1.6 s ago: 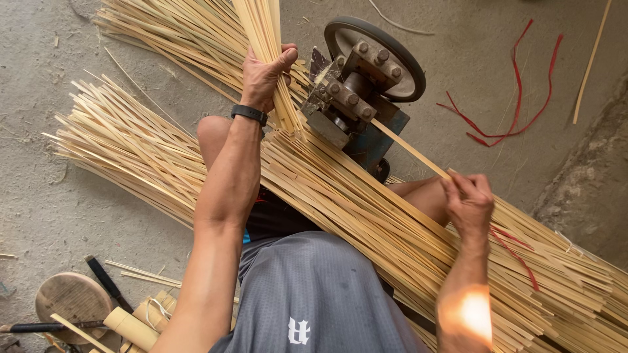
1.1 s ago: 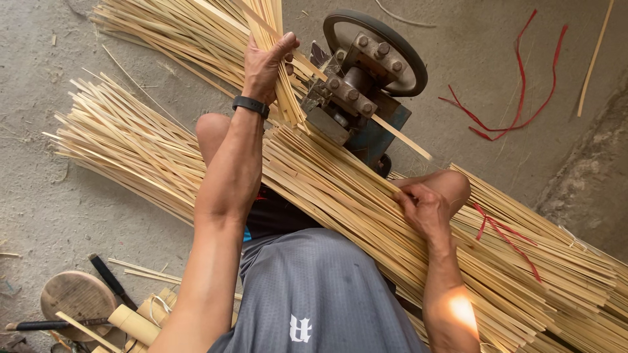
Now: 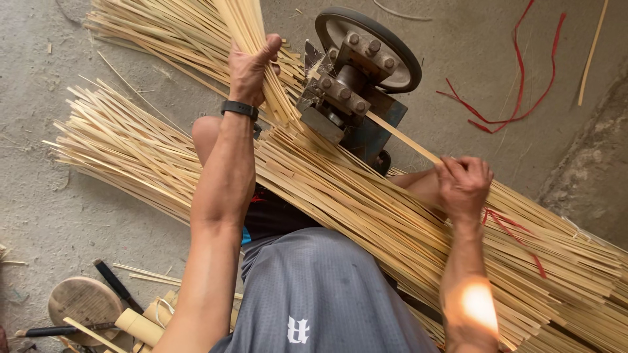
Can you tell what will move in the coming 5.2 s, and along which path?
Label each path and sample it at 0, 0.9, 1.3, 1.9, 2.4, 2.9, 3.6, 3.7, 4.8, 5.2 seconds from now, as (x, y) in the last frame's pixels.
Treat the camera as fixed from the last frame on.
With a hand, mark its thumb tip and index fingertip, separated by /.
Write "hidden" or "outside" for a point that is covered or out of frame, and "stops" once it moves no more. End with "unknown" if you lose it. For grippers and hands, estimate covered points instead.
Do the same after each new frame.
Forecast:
thick bunch of bamboo strips: (255, 47) (247, 41) (250, 44) (259, 47) (238, 43) (263, 47) (246, 41) (246, 40) (152, 71) (79, 169)
single bamboo strip: (437, 162) (248, 29) hidden hidden hidden hidden hidden hidden hidden hidden
single bamboo strip: hidden (459, 173) (411, 142) (262, 34) hidden hidden hidden hidden hidden hidden
single bamboo strip: hidden hidden hidden (417, 188) (469, 180) (391, 120) (250, 33) hidden hidden hidden
single bamboo strip: hidden hidden hidden hidden hidden hidden (457, 172) (414, 143) hidden hidden
left hand: (273, 39)/(259, 28) (254, 25)/(249, 23) (265, 34)/(250, 23) (275, 37)/(261, 27) (245, 30)/(231, 21) (282, 42)/(265, 26) (254, 26)/(234, 14) (256, 33)/(228, 19) (159, 62)/(152, 61) (158, 175)/(128, 184)
right hand: (438, 167)/(448, 163) (460, 171)/(462, 172) (405, 167)/(413, 162) (413, 188)/(415, 184) (480, 188)/(483, 188) (419, 196)/(421, 187) (444, 167)/(444, 159) (424, 158)/(426, 150) (385, 189)/(384, 182) (386, 196)/(388, 188)

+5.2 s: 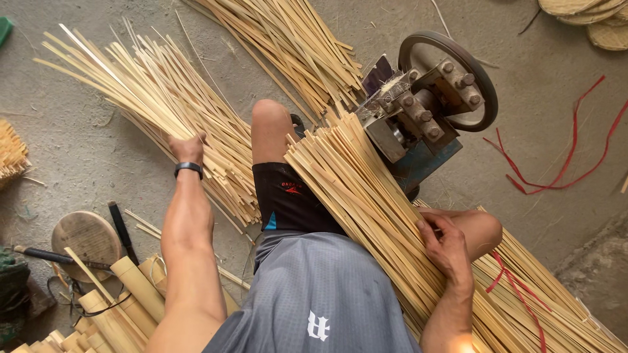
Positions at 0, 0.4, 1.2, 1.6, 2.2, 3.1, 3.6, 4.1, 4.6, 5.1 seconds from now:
thick bunch of bamboo strips: (137, 101) (170, 94) hidden hidden hidden hidden hidden hidden hidden hidden
thin bunch of bamboo strips: hidden hidden hidden hidden hidden (350, 22) (371, 27) (350, 27) (347, 32) (354, 34)
single bamboo strip: hidden (437, 227) (469, 180) (385, 70) (363, 26) hidden hidden hidden hidden hidden
single bamboo strip: hidden hidden hidden hidden hidden (510, 230) (450, 145) (357, 24) hidden hidden
single bamboo strip: hidden hidden hidden hidden hidden hidden hidden (514, 235) (443, 147) (361, 27)
left hand: (204, 131)/(174, 129) (226, 109)/(198, 103) (389, 56)/(384, 45) (379, 44)/(384, 38) (371, 32)/(376, 24) (352, 22)/(363, 14) (378, 33)/(381, 41) (357, 8)/(366, 12) (361, 20)/(356, 23) (359, 11)/(363, 20)
right hand: (420, 222)/(423, 214) (445, 236)/(444, 232) (480, 212)/(491, 206) (420, 225)/(427, 219) (474, 230)/(473, 236) (525, 242)/(523, 249) (455, 207)/(456, 204) (515, 243)/(522, 241) (448, 206)/(453, 203) (492, 245)/(492, 240)

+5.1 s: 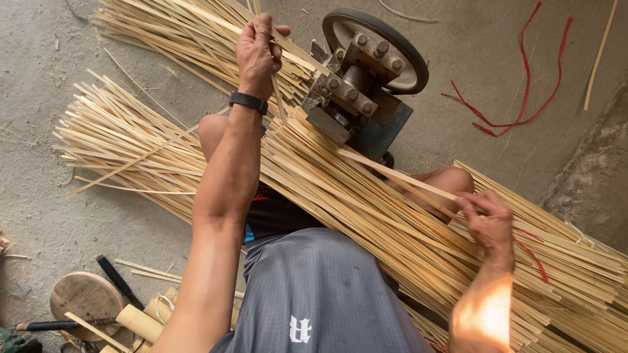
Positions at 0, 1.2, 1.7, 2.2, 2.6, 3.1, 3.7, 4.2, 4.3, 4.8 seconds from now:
thin bunch of bamboo strips: (265, 39) (249, 40) (263, 41) (263, 42) (237, 42) (277, 48) (258, 47) (257, 44) (265, 43) (272, 44)
single bamboo strip: hidden (480, 187) (392, 121) (270, 32) hidden hidden hidden hidden hidden hidden
single bamboo strip: hidden hidden hidden (443, 200) (462, 177) (375, 114) (265, 39) hidden hidden hidden
single bamboo strip: hidden hidden hidden hidden hidden hidden (441, 190) (451, 168) (427, 150) (316, 59)
left hand: (261, 17)/(270, 24) (243, 6)/(257, 15) (269, 24)/(272, 28) (261, 15)/(270, 23) (228, 16)/(239, 20) (286, 27)/(285, 28) (253, 16)/(262, 23) (266, 29)/(265, 25) (278, 34)/(274, 26) (284, 28)/(283, 26)
right hand: (460, 200)/(460, 195) (476, 194)/(481, 186) (400, 174)/(404, 167) (440, 198)/(437, 195) (454, 177)/(458, 169) (381, 199)/(385, 189) (433, 187)/(434, 184) (451, 166)/(454, 167) (429, 166)/(435, 161) (436, 189)/(436, 183)

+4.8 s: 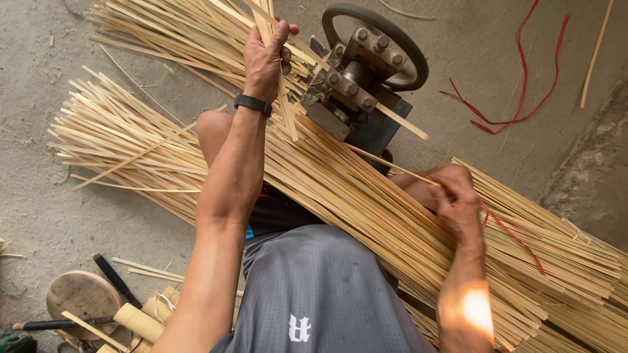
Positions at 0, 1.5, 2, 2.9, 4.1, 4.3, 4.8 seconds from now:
thin bunch of bamboo strips: (270, 41) (247, 43) (272, 44) (238, 44) (240, 46) (241, 44) (274, 41)
single bamboo strip: hidden (466, 172) (396, 116) hidden hidden hidden hidden
single bamboo strip: hidden hidden hidden hidden (461, 185) (459, 171) (393, 123)
left hand: (282, 25)/(280, 23) (240, 9)/(247, 13) (283, 28)/(280, 28) (234, 24)/(239, 25) (226, 10)/(237, 18) (237, 19)/(244, 27) (285, 26)/(285, 25)
right hand: (435, 186)/(435, 180) (455, 174)/(460, 166) (377, 178)/(379, 174) (426, 161)/(435, 149) (459, 187)/(461, 185) (457, 170)/(457, 170) (397, 179)/(397, 171)

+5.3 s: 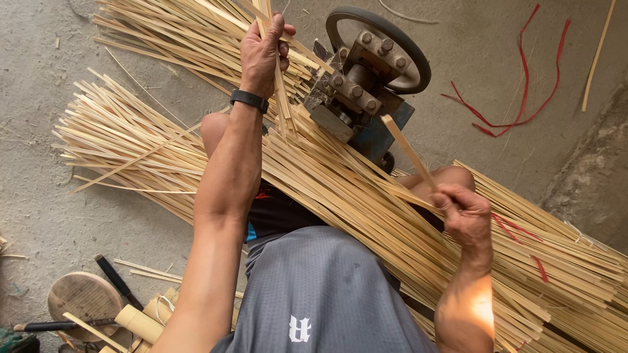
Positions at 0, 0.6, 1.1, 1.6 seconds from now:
single bamboo strip: (435, 188) (415, 139) (324, 65) (264, 33)
single bamboo strip: hidden hidden (399, 187) (424, 192)
left hand: (276, 21)/(280, 23) (267, 24)/(266, 23) (284, 22)/(285, 20) (261, 17)/(267, 23)
right hand: (433, 195)/(431, 192) (412, 147)/(417, 138) (388, 192)/(391, 186) (424, 192)/(424, 187)

